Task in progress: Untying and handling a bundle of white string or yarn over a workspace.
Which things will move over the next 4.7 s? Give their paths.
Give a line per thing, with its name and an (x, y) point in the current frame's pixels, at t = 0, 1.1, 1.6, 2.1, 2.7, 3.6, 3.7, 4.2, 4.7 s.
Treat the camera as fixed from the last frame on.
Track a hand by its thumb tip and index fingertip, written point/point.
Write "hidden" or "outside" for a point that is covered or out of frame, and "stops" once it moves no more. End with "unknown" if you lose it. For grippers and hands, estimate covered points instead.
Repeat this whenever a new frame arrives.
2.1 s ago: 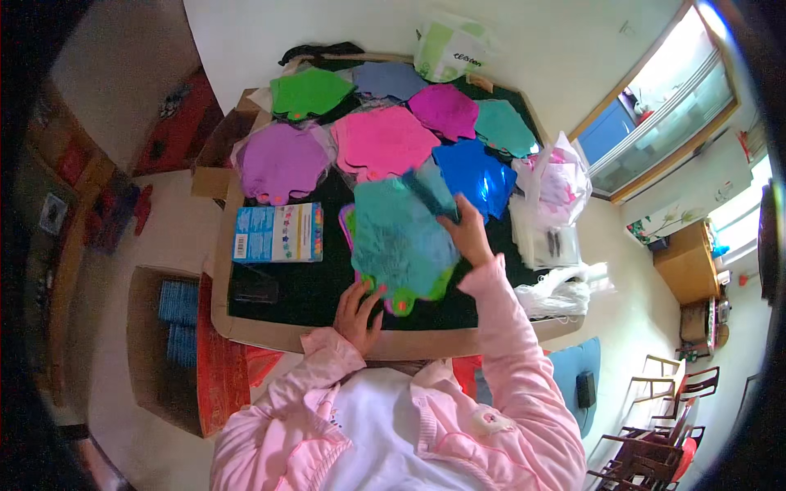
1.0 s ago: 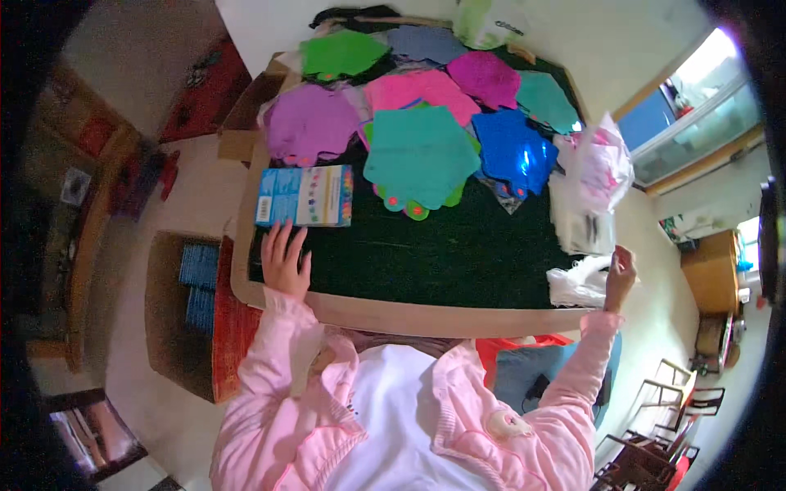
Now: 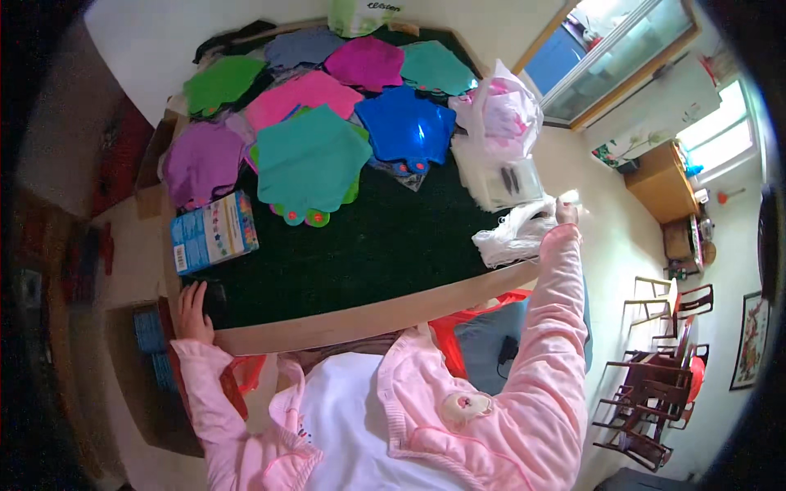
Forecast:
long bundle of white string: (516, 233) (529, 228) (423, 257) (379, 260) (436, 255) (425, 251) (376, 236) (317, 248) (304, 271)
left hand: (201, 318)/(202, 282) (231, 305)/(239, 285) (249, 256)/(282, 238) (318, 250)/(320, 230) (368, 220)/(365, 211) (342, 245)/(342, 236) (323, 234)/(328, 235) (142, 229)/(150, 224) (160, 259)/(159, 249)
right hand: (556, 198)/(560, 205) (585, 180)/(597, 170) (345, 265)/(332, 247) (396, 229)/(390, 221) (387, 277)/(382, 264) (592, 127)/(588, 119) (508, 39)/(511, 7) (297, 224)/(288, 202) (363, 277)/(352, 265)

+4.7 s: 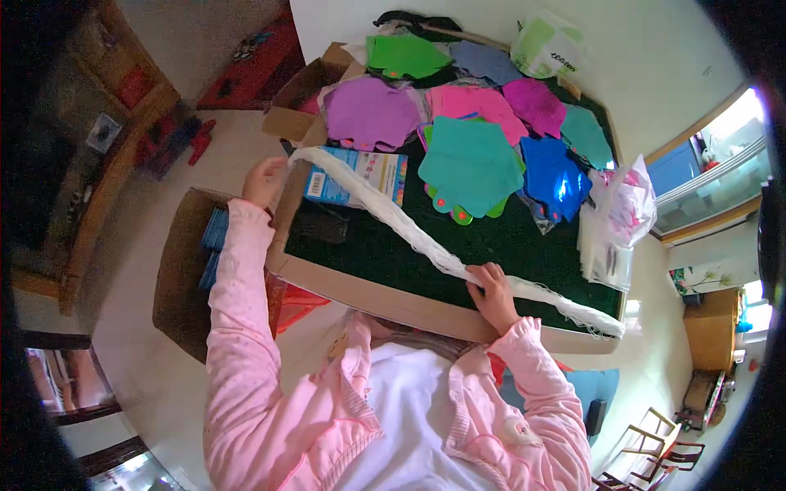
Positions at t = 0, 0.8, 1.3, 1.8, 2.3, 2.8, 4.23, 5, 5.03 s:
long bundle of white string: (436, 254) (439, 255) (442, 258) (445, 266) (442, 281) (456, 282) (492, 286) stops
left hand: (285, 172)/(287, 163) (298, 195)/(297, 187) (283, 158)/(279, 151) (285, 163)/(294, 155) (291, 150)/(285, 136) (354, 180)/(355, 174) (462, 123)/(463, 122) (549, 219)/(551, 207) (525, 219)/(523, 203)
right hand: (472, 285)/(471, 270) (472, 283)/(472, 269) (472, 283)/(472, 269) (471, 292)/(473, 280) (466, 300)/(471, 286) (488, 279)/(489, 272) (361, 299)/(355, 287) (471, 209)/(467, 203) (474, 196)/(467, 191)

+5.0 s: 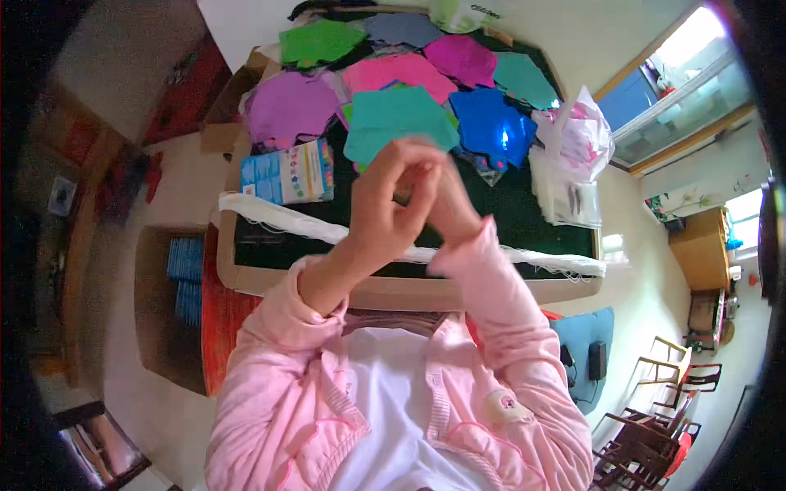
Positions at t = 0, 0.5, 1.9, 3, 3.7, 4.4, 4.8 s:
long bundle of white string: (415, 254) (415, 254) (423, 246) (426, 225) (416, 222) (416, 215) (409, 217)
left hand: (443, 173)/(436, 157) (497, 219)/(498, 211) (391, 241)/(395, 224) (393, 232)/(397, 221) (397, 250)/(394, 246) (401, 259)/(400, 251) (400, 252)/(399, 247)
right hand: (398, 162)/(391, 159) (421, 121)/(425, 114) (468, 241)/(469, 236) (462, 233)/(463, 223) (426, 244)/(425, 235) (437, 241)/(436, 224) (433, 242)/(433, 226)

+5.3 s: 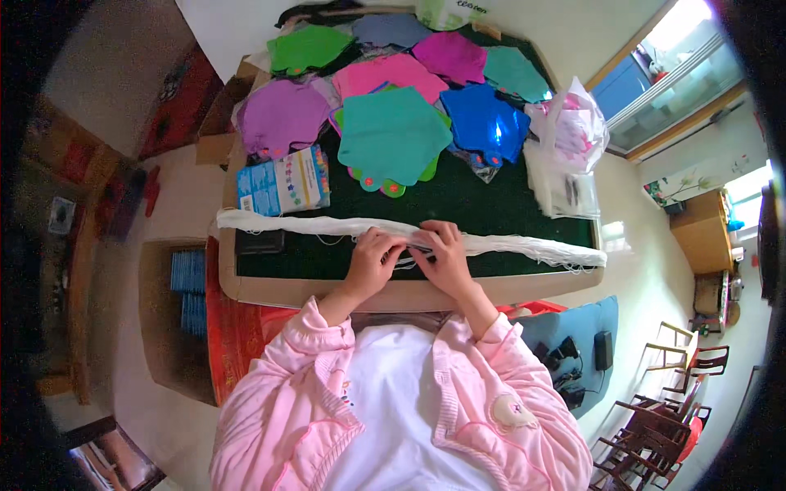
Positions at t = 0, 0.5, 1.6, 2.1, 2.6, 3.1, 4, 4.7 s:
single strand of white string: (407, 248) (426, 241) (441, 209) (295, 118) (390, 209) (417, 218) (429, 236) (428, 242)
left hand: (403, 247)/(406, 239) (427, 241)/(425, 241) (463, 203)/(460, 202) outside (373, 167)/(381, 166) (421, 228)/(430, 217) (417, 237)/(429, 247) (414, 239)/(420, 253)
right hand: (421, 246)/(421, 234) (426, 248)/(426, 240) (390, 242)/(394, 192) (374, 231)/(383, 241) (396, 239)/(389, 217) (427, 216)/(423, 215) (437, 228)/(427, 221) (438, 237)/(428, 231)

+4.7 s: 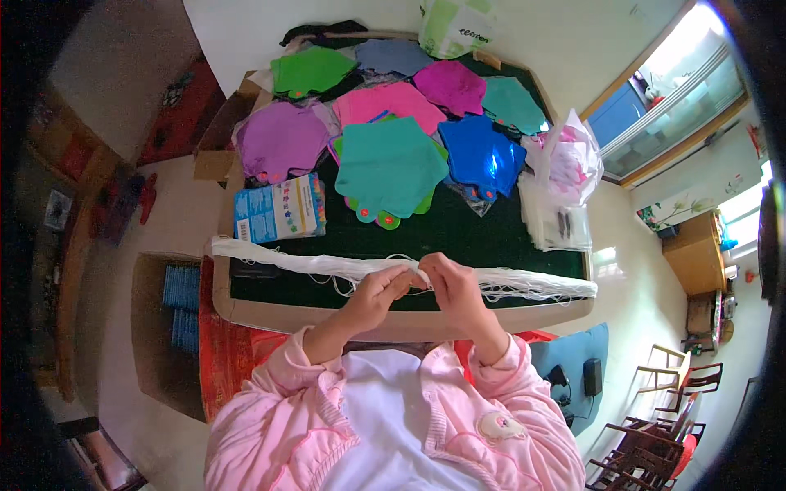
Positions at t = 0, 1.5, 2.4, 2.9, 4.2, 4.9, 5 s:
single strand of white string: (422, 276) (414, 275) (402, 278) (399, 258) (398, 258) (393, 272) (404, 277)
left hand: (409, 274)/(414, 286) (400, 274)/(406, 295) (400, 282)/(394, 295) (388, 250)/(392, 277) (385, 247)/(389, 274) (394, 261)/(391, 266) (395, 279)/(390, 297)
right hand: (432, 271)/(423, 265) (421, 268)/(414, 263) (411, 282)/(408, 276) (426, 262)/(418, 240) (414, 252)/(406, 236) (399, 293)/(392, 289) (414, 275)/(408, 269)

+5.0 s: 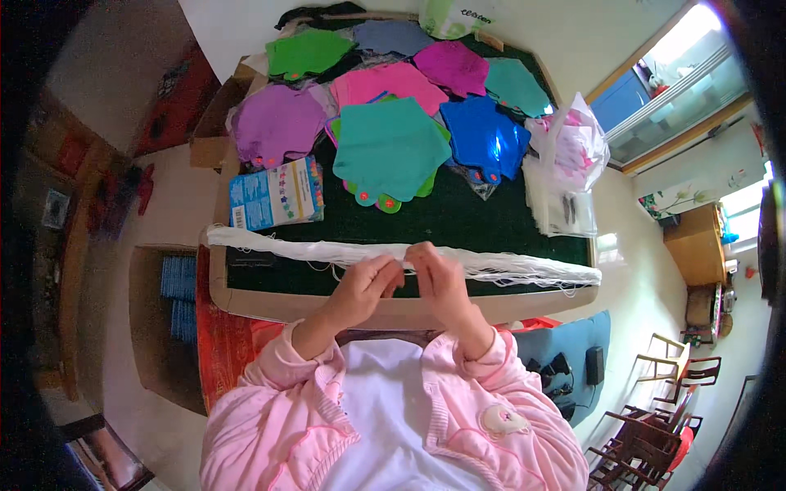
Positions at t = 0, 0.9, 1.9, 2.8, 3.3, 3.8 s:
single strand of white string: (405, 264) (392, 239) (374, 245) (341, 229) (390, 272) (391, 232)
left hand: (396, 266)/(391, 285) (386, 235)/(398, 252) (377, 250)/(371, 259) (307, 227)/(324, 241) (372, 280)/(360, 291) (391, 260)/(403, 230)
right hand: (416, 261)/(410, 256) (401, 292)/(394, 282) (401, 301)/(390, 294) (438, 255)/(436, 251) (485, 247)/(478, 243) (417, 304)/(404, 296)

